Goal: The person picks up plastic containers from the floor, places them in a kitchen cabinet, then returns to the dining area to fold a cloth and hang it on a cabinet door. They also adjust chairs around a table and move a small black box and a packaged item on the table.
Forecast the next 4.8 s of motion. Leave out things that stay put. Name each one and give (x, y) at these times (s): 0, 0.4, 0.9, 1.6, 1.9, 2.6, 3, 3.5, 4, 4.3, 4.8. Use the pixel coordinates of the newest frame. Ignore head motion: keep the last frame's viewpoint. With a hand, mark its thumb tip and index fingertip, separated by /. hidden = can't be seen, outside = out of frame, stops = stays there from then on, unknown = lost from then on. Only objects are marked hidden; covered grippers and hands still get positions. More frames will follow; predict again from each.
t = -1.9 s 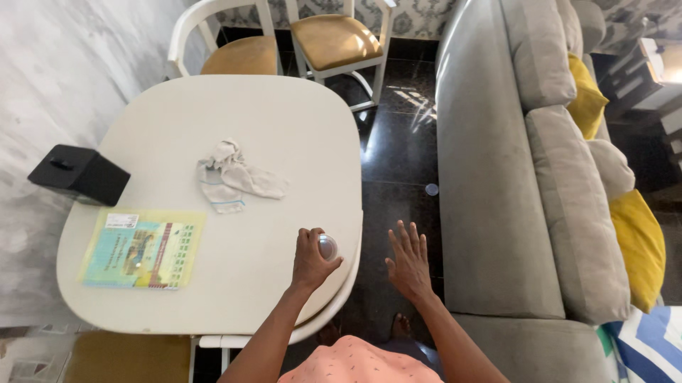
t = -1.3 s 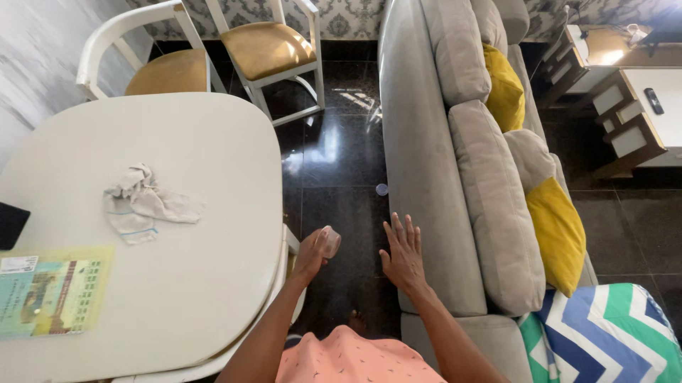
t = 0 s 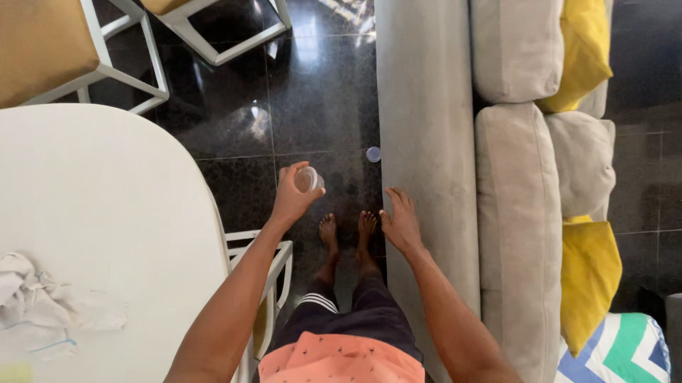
small clear plastic cup: (308, 180) (316, 165) (305, 169) (293, 167) (281, 149) (213, 231) (188, 339) outside outside outside outside
round clear plastic lid: (373, 154) (373, 154) (373, 152) (337, 158) (343, 136) (313, 174) (260, 262) outside outside outside outside
left hand: (324, 189)/(307, 164) (333, 169)/(313, 153) (317, 171)/(300, 159) (311, 169)/(288, 160) (303, 148)/(275, 139) (222, 227)/(198, 215) (184, 342)/(167, 333) outside outside outside outside
right hand: (383, 213)/(388, 189) (367, 169)/(374, 154) (360, 155)/(379, 143) (332, 155)/(333, 149) (338, 131)/(340, 125) (311, 174)/(309, 151) (252, 268)/(245, 236) outside outside outside outside

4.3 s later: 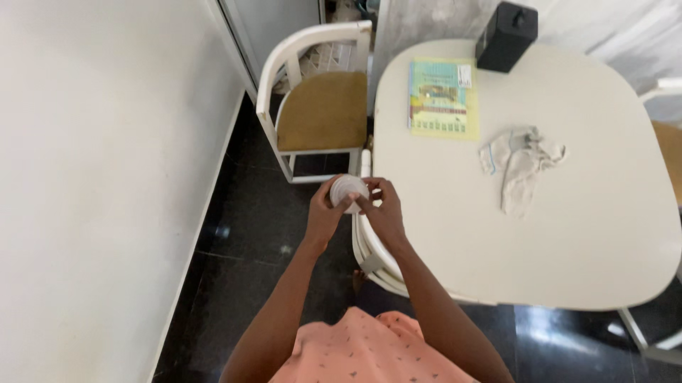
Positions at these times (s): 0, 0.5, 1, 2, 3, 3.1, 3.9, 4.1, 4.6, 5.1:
small clear plastic cup: (347, 196) (313, 100) outside outside outside outside outside outside outside outside
round clear plastic lid: (350, 193) (314, 98) outside outside outside outside outside outside outside outside
left hand: (352, 194)/(343, 177) (314, 94)/(311, 95) outside outside outside outside outside outside outside outside
right hand: (354, 195)/(362, 184) (322, 90)/(323, 88) outside outside outside outside outside outside outside outside

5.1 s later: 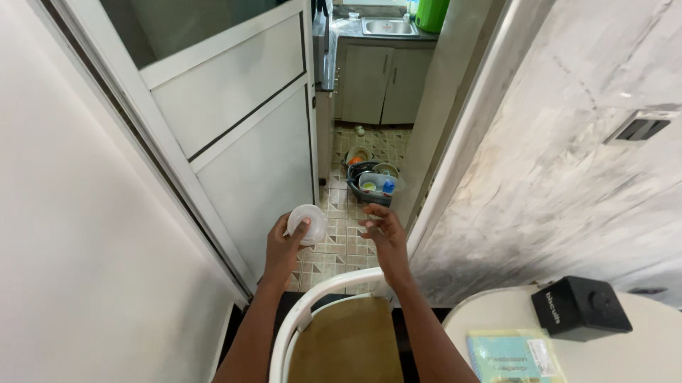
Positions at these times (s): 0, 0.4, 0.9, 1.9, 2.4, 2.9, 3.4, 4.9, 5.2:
small clear plastic cup: (307, 228) (203, 228) (192, 212) (320, 89) (362, 66) (392, 50) (426, 52) (429, 113) (429, 113)
round clear plastic lid: (307, 224) (223, 229) (223, 217) (340, 114) (385, 86) (415, 70) (436, 77) hidden hidden
left hand: (306, 220)/(304, 213) (222, 227)/(225, 219) (222, 213)/(228, 209) (333, 106)/(337, 110) (367, 83)/(368, 83) (392, 66)/(392, 68) (426, 71)/(428, 72) (429, 147)/(436, 153) (432, 133)/(435, 141)
right hand: (368, 225)/(367, 208) (267, 241)/(272, 230) (226, 223)/(238, 213) (347, 114)/(351, 117) (389, 88)/(392, 89) (418, 71)/(419, 73) (435, 79)/(438, 82) (426, 107)/(438, 115) (430, 100)/(442, 107)

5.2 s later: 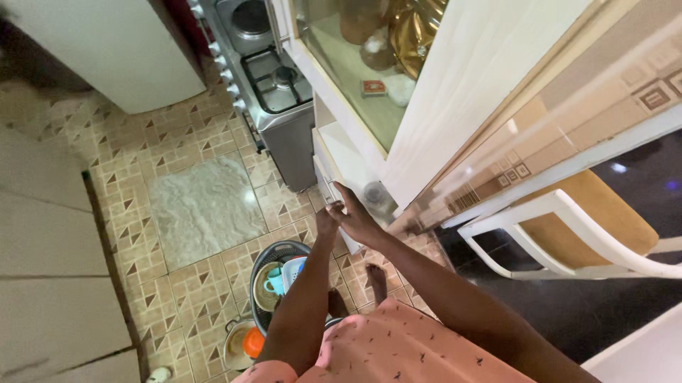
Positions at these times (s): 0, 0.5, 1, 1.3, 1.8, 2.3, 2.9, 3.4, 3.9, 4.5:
white chair with tan seat: (575, 223) (575, 223) (575, 223) (575, 223) (575, 223) (575, 223) (575, 223) (612, 219) (596, 221) (583, 208)
left hand: (338, 201)/(340, 196) (233, 254)/(230, 243) (345, 271)/(347, 257) (431, 257)/(431, 243) (628, 258)/(615, 249) (651, 236)/(634, 232) (628, 210)/(611, 211) (620, 211)/(597, 208) (618, 230)/(598, 232) (593, 209)/(578, 211)
right hand: (328, 209)/(335, 183) (323, 225)/(317, 202) (446, 253)/(429, 228) (544, 243)/(527, 220) outside outside outside outside outside outside

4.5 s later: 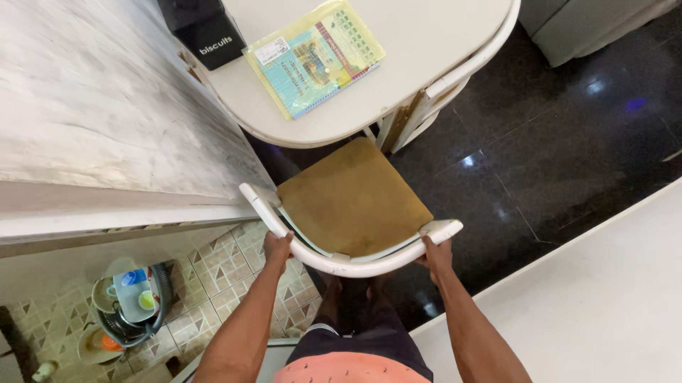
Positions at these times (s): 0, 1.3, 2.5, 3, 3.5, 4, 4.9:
white chair with tan seat: (352, 205) (332, 187) (316, 168) (308, 161) (300, 155) stops
left hand: (292, 232)/(283, 233) (295, 217)/(295, 221) (277, 185)/(275, 184) (257, 165)/(258, 166) (258, 150)/(259, 151) (261, 150)/(262, 150) (306, 193)/(301, 185)
right hand: (424, 236)/(430, 233) (397, 200)/(408, 202) (377, 166)/(385, 168) (359, 154)/(366, 160) (353, 143)/(353, 141) (355, 137)/(353, 138) (361, 166)/(364, 156)

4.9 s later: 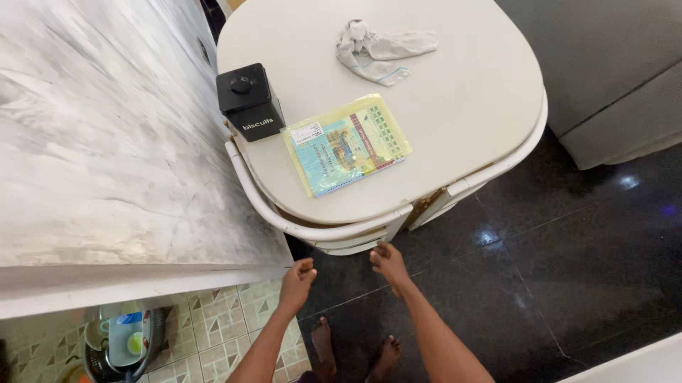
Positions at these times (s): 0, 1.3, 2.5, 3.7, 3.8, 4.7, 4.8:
worn whitish cloth: (378, 52) (378, 52) (430, 38) (467, 87) (469, 83) (477, 81) (479, 85)
left hand: (314, 271)/(310, 262) (419, 145)/(417, 140) (457, 93)/(441, 87) (489, 16)/(486, 28) (494, 4)/(492, 16) (518, 5)/(509, 24) (512, 13)/(506, 31)
right hand: (372, 252)/(378, 242) (478, 186)/(473, 182) (471, 27)/(465, 24) (513, 32)/(486, 52) (524, 15)/(494, 42) (514, 19)/(514, 24) (515, 23)/(514, 29)

